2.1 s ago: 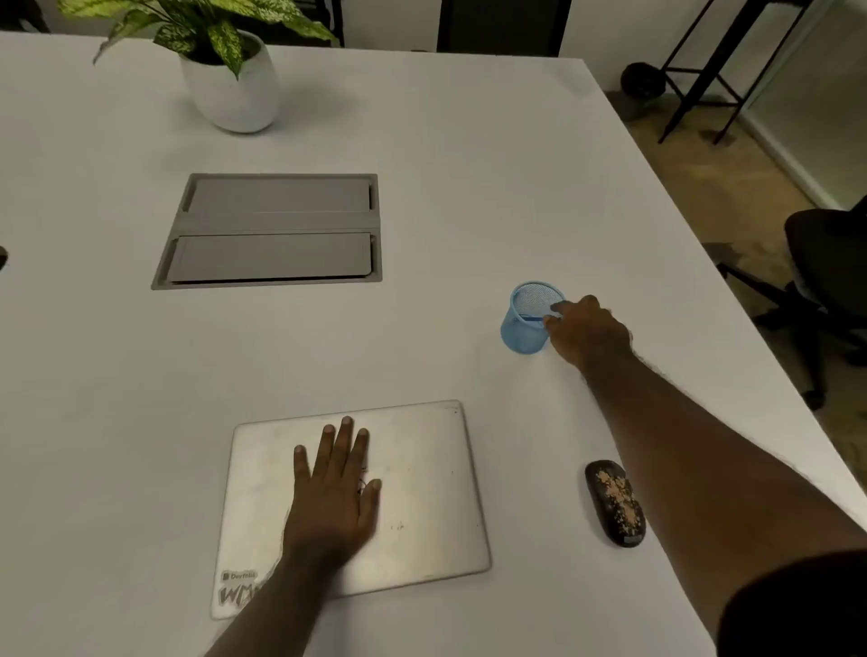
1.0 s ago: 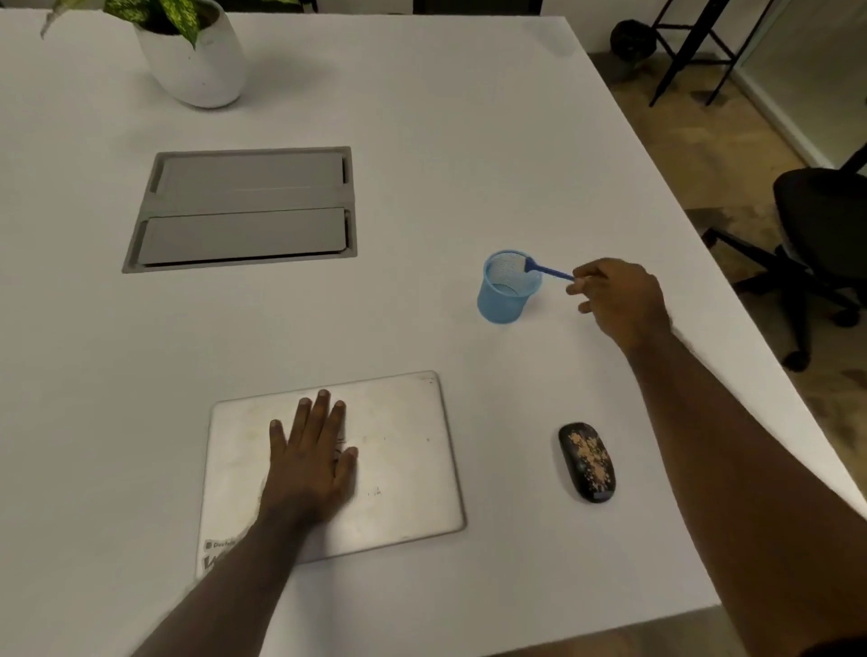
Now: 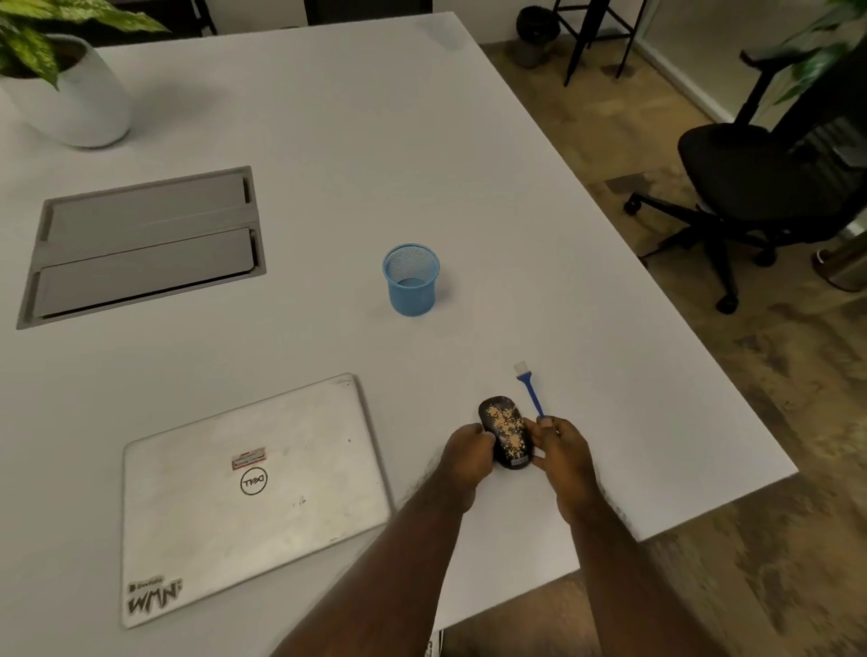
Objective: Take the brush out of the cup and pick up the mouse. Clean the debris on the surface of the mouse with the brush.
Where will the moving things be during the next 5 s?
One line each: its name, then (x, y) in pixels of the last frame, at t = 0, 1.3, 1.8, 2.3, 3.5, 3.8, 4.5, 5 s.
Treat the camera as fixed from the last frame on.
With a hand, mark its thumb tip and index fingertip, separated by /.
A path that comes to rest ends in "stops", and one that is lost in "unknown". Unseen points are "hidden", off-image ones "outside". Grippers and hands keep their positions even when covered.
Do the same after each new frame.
small blue brush: (532, 393) (632, 549) outside outside outside outside outside outside
black computer mouse: (505, 432) (526, 554) outside outside outside outside outside outside
left hand: (488, 443)/(503, 437) (508, 538)/(551, 548) outside outside outside outside outside outside
right hand: (544, 423)/(532, 419) (661, 621)/(633, 598) outside outside outside outside outside outside

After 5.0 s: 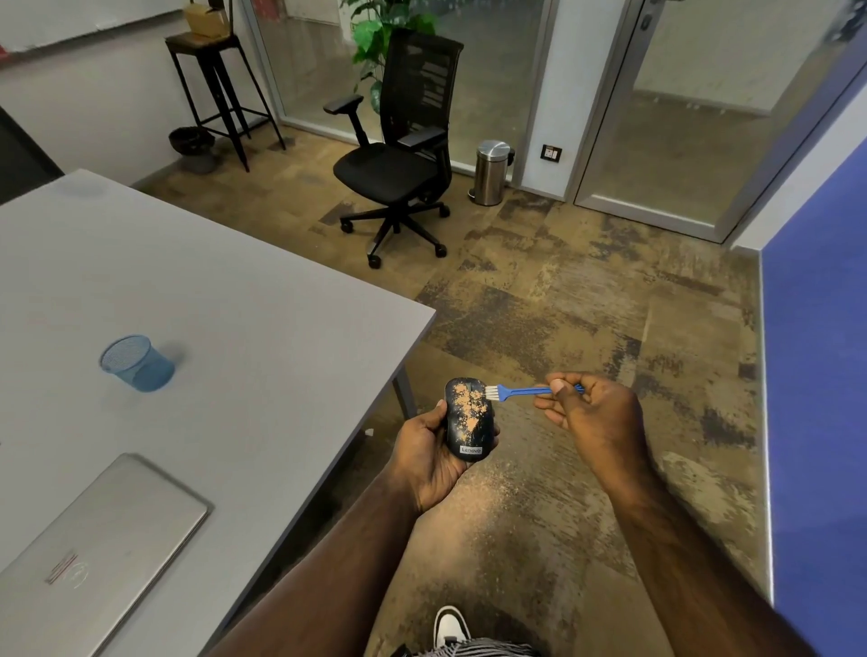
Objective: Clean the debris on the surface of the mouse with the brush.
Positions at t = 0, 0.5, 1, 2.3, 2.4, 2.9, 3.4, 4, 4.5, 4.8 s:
small blue brush: (532, 390) (536, 386) (543, 383) (534, 381) (543, 380) (545, 391) (537, 402) (551, 393) stops
right hand: (557, 382)/(550, 375) (560, 376)/(554, 371) (567, 371)/(559, 367) (555, 368)/(546, 366) (565, 367)/(557, 364) (564, 376)/(556, 373) (564, 384)/(556, 380) (576, 378)/(568, 374) stops

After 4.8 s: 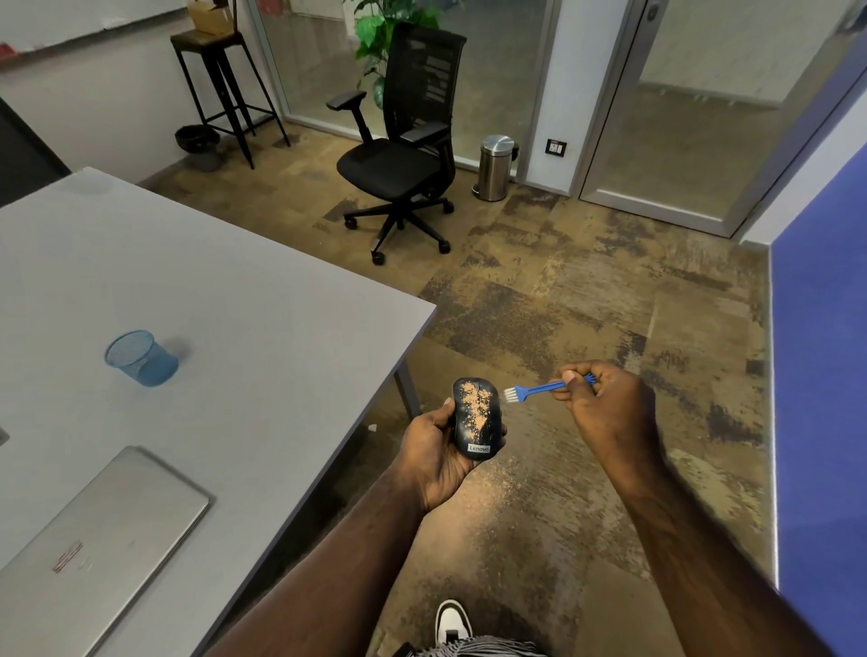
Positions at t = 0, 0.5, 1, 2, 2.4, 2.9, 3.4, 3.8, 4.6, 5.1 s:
small blue brush: (547, 387) (534, 385) (542, 373) (533, 377) (544, 370) (537, 385) (552, 380) (535, 401) (549, 380) (554, 377)
right hand: (568, 373)/(560, 369) (559, 367)/(549, 363) (563, 357)/(556, 354) (554, 359)/(545, 357) (564, 354)/(555, 350) (558, 365)/(547, 362) (575, 361)/(564, 359) (557, 378)/(547, 372) (569, 366)/(559, 362) (575, 363)/(566, 362)

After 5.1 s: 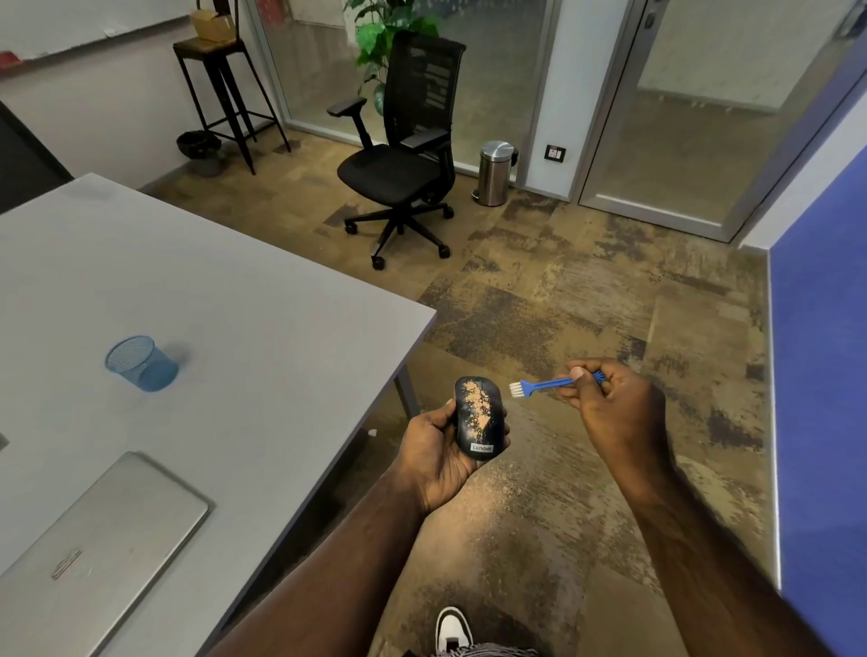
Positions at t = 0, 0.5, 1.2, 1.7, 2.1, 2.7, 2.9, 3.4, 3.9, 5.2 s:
small blue brush: (554, 383) (542, 383) (544, 376) (551, 371) (532, 373) (534, 374) (517, 380) (528, 370) (534, 368) (524, 376)
black computer mouse: (478, 417) (482, 420) (486, 423) (488, 427) (491, 432) stops
left hand: (455, 406)/(497, 412) (460, 409)/(503, 415) (461, 410)/(503, 418) (463, 414)/(506, 421) (468, 417)/(509, 426) (475, 420)/(516, 429) (473, 420)/(514, 428) (470, 422)/(514, 432) (468, 417)/(509, 426) (470, 416)/(509, 425)
right hand: (576, 369)/(566, 368) (563, 366)/(552, 363) (566, 359)/(556, 355) (571, 355)/(563, 351) (550, 355)/(541, 352) (552, 353)/(543, 351) (536, 357)/(528, 356) (550, 348)/(541, 347) (554, 347)/(544, 346) (543, 350)/(534, 350)

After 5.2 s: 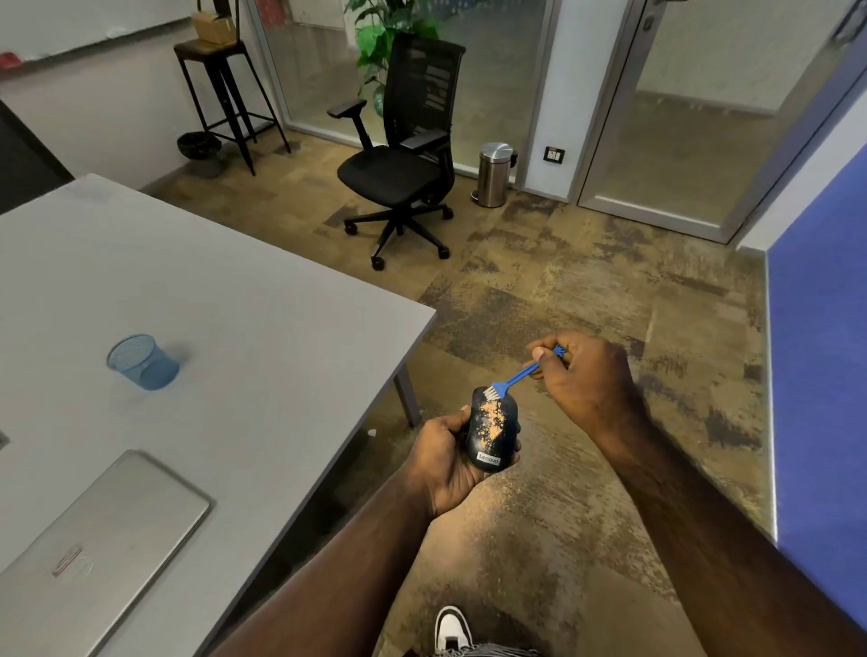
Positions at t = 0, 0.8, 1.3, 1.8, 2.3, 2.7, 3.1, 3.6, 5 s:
small blue brush: (523, 373) (527, 364) (532, 367) (529, 385) (535, 376) (539, 366) (538, 360) (529, 363) (540, 363)
black computer mouse: (492, 429) (488, 425) (488, 422) (483, 414) stops
left hand: (470, 412)/(508, 422) (465, 408)/(504, 417) (465, 407)/(503, 416) (457, 401)/(495, 409) (460, 403)/(502, 411) stops
right hand: (542, 347)/(532, 347) (541, 340)/(533, 342) (546, 346)/(537, 346) (546, 361)/(535, 360) (555, 353)/(544, 348) (560, 347)/(549, 344) (559, 341)/(547, 336) (549, 346)/(539, 342) (563, 344)/(551, 337)

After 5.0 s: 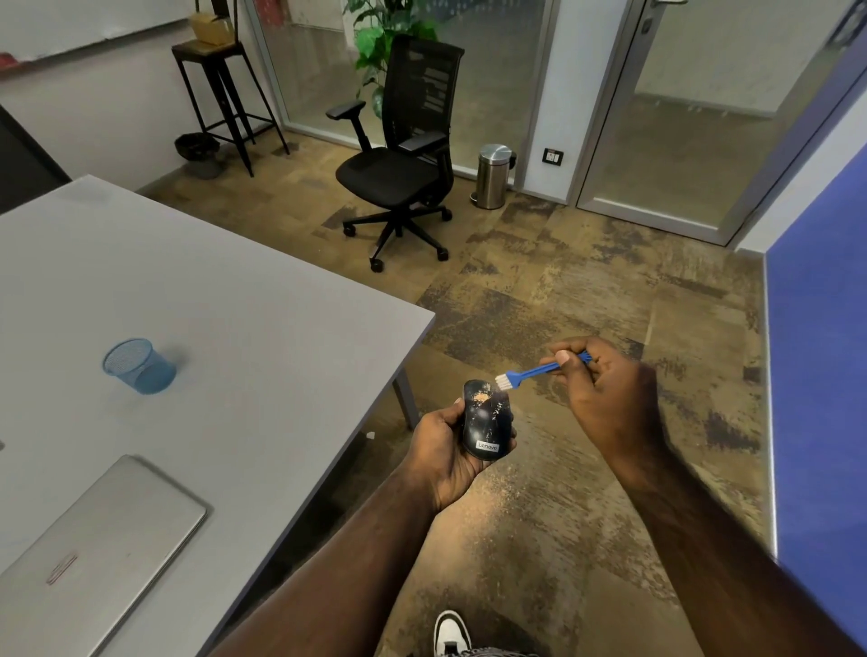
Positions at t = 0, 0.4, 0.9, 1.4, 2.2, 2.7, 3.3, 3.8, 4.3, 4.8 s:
small blue brush: (540, 370) (539, 373) (537, 381) (540, 373) (534, 367) (522, 371) (532, 363) (514, 375) (520, 365) (516, 396)
right hand: (563, 351)/(552, 343) (560, 354)/(550, 347) (557, 361)/(546, 353) (560, 352)/(549, 346) (554, 348)/(543, 343) (542, 353)/(532, 347) (552, 347)/(540, 341) (531, 358)/(519, 354) (540, 342)/(526, 340) (525, 365)/(515, 369)

